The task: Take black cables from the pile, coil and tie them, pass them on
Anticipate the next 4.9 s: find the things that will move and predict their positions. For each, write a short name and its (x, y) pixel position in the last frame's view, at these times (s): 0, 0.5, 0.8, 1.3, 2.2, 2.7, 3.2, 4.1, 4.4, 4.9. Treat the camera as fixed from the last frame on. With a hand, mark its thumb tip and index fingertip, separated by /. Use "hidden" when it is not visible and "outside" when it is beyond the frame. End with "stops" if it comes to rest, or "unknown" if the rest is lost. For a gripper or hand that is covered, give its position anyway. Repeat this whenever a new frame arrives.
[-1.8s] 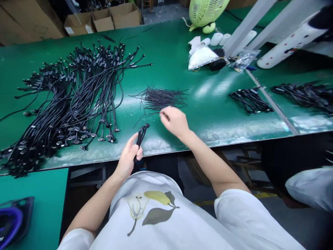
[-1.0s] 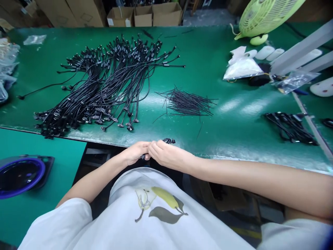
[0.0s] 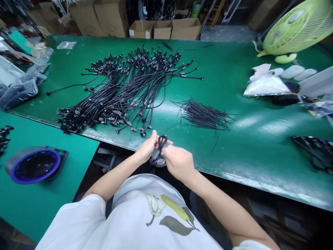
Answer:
black cable: (160, 147) (169, 139) (173, 136) (173, 146) (245, 144) hidden hidden hidden hidden hidden
black cable: hidden hidden hidden hidden hidden hidden (156, 101) (139, 76) (145, 126) (145, 121)
left hand: (158, 130)/(168, 147) (171, 150)/(171, 137) (175, 151)/(178, 135) (174, 144)/(181, 140) (196, 158)/(201, 148) (151, 130)/(151, 120) (147, 125)/(148, 121) (112, 126)/(117, 129) (144, 134)/(149, 135) (116, 130)/(125, 124)
right hand: (166, 149)/(166, 155) (173, 143)/(168, 148) (174, 147)/(173, 137) (178, 154)/(173, 153) (239, 149)/(239, 153) (238, 137)/(236, 125) (172, 114)/(170, 105) (196, 84)/(202, 85) (169, 148)/(172, 150) (195, 127)/(191, 127)

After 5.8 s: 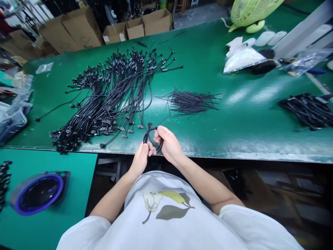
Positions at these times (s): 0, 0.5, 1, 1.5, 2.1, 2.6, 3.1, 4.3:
black cable: (151, 138) (156, 143) (166, 158) (171, 161) (164, 137) (168, 136) (162, 132) (157, 138)
black twist tie: hidden hidden hidden hidden hidden (200, 104) (160, 138) hidden
left hand: (146, 141)/(152, 147) (158, 149)/(160, 149) (165, 155)/(165, 163) (174, 157)/(170, 165) (163, 141)/(163, 148) (168, 138)/(170, 139) (159, 136)/(164, 133) (158, 147)/(164, 139)
right hand: (157, 127)/(157, 136) (162, 132)/(152, 140) (170, 148)/(162, 150) (173, 160)/(173, 160) (209, 103)/(208, 103) (200, 107)/(197, 108) (164, 139)/(163, 141) (160, 139)/(161, 141)

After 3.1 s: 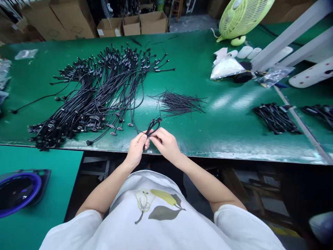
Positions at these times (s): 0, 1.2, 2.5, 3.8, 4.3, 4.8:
black cable: (150, 131) (146, 136) (146, 132) hidden hidden hidden
black cable: hidden hidden hidden (110, 127) (95, 136) (71, 103)
left hand: (147, 134)/(152, 131) (146, 145)/(152, 137) (149, 139)/(151, 132) (103, 141)/(104, 140) (63, 179)/(72, 189) (77, 149)/(82, 155)
right hand: (153, 137)/(151, 139) (149, 137)/(150, 139) (147, 137)/(149, 147) (202, 117)/(198, 113) (111, 118)/(113, 117) (93, 103)/(101, 107)

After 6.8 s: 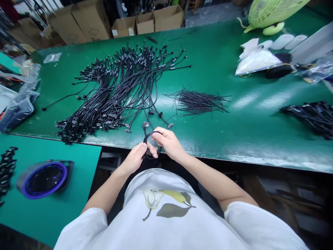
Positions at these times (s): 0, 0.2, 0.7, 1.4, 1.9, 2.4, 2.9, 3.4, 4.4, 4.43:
black cable: (151, 142) (152, 146) (150, 146) (160, 139) (163, 149) (164, 148) (172, 163) (166, 145) (198, 161) (201, 162)
left hand: (147, 142)/(152, 151) (148, 150)/(151, 156) (147, 148)/(151, 156) (162, 154)/(164, 140) (158, 148)/(169, 157) (162, 150)/(168, 154) (136, 154)/(139, 159) (115, 139)/(122, 138) (156, 137)/(157, 133) (161, 140)/(162, 136)
right hand: (152, 133)/(153, 140) (154, 135)/(156, 139) (155, 138)/(152, 139) (152, 135)/(156, 135) (157, 128)/(157, 129) (162, 127)/(161, 125) (203, 161)/(198, 158) (220, 178)/(216, 183) (190, 188)/(193, 191) (190, 193)/(192, 197)

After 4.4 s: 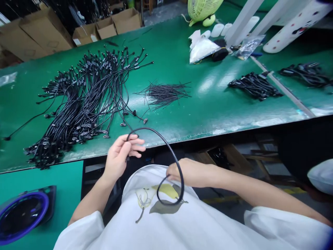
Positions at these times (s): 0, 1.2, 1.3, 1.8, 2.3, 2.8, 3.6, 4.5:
black cable: (169, 147) (127, 135) (118, 129) (121, 126) (135, 133) (142, 139) (124, 134) (139, 143)
left hand: (126, 137)/(129, 134) (96, 147)/(109, 136) (92, 141)/(103, 131) (96, 134)/(101, 125) (140, 142)/(144, 143) (138, 140)/(141, 150) (114, 139)/(119, 138) (136, 147)/(141, 152)
right hand: (169, 178)/(174, 181) (170, 131)/(167, 130) (171, 132)/(168, 131) (171, 130)/(167, 130) (153, 150)/(154, 151) (145, 126)/(146, 133) (147, 152)/(143, 149) (141, 133)/(146, 137)

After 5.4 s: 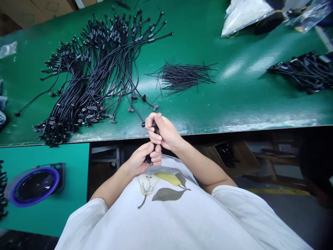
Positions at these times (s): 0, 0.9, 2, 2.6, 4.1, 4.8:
black cable: (153, 141) (157, 150) (153, 116) (147, 144) (147, 117) (148, 122)
left hand: (156, 143)/(158, 152) (163, 143)/(164, 155) (153, 118)/(158, 118) (157, 140)/(150, 143) (150, 128)/(152, 134) (147, 119)/(151, 120)
right hand: (156, 112)/(151, 126) (162, 149)/(165, 147) (157, 121)/(156, 124) (153, 142)/(157, 141) (153, 121)/(155, 128) (151, 126)/(159, 136)

